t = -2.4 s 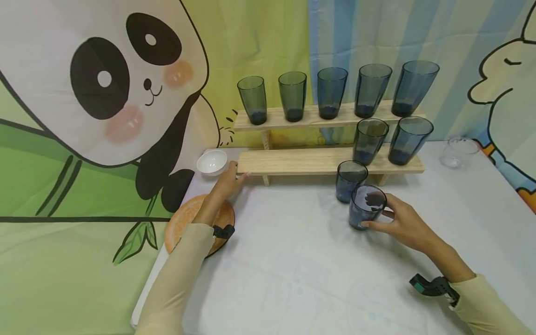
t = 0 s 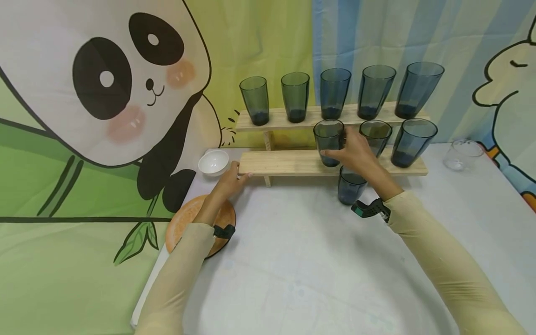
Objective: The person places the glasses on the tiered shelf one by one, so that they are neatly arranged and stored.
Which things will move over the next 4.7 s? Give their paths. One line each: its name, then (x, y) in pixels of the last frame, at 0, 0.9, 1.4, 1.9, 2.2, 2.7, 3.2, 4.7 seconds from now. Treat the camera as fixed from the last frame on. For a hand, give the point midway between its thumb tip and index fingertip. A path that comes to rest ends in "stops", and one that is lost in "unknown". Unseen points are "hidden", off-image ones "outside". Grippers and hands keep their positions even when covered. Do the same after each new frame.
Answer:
dark blue translucent glass: (351, 185) (351, 185) (351, 185) (351, 185) (351, 185) (355, 185) (354, 185) (289, 150)
right hand: (330, 140) (334, 138) (335, 146) (356, 168) (359, 179) (352, 186) (351, 184) (290, 144)

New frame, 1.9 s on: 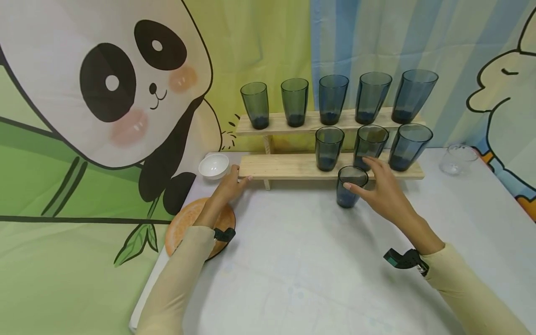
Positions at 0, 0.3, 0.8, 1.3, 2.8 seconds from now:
dark blue translucent glass: (351, 186) (351, 186) (352, 186) (351, 186) (289, 152)
right hand: (354, 170) (357, 182) (350, 189) (349, 187) (289, 148)

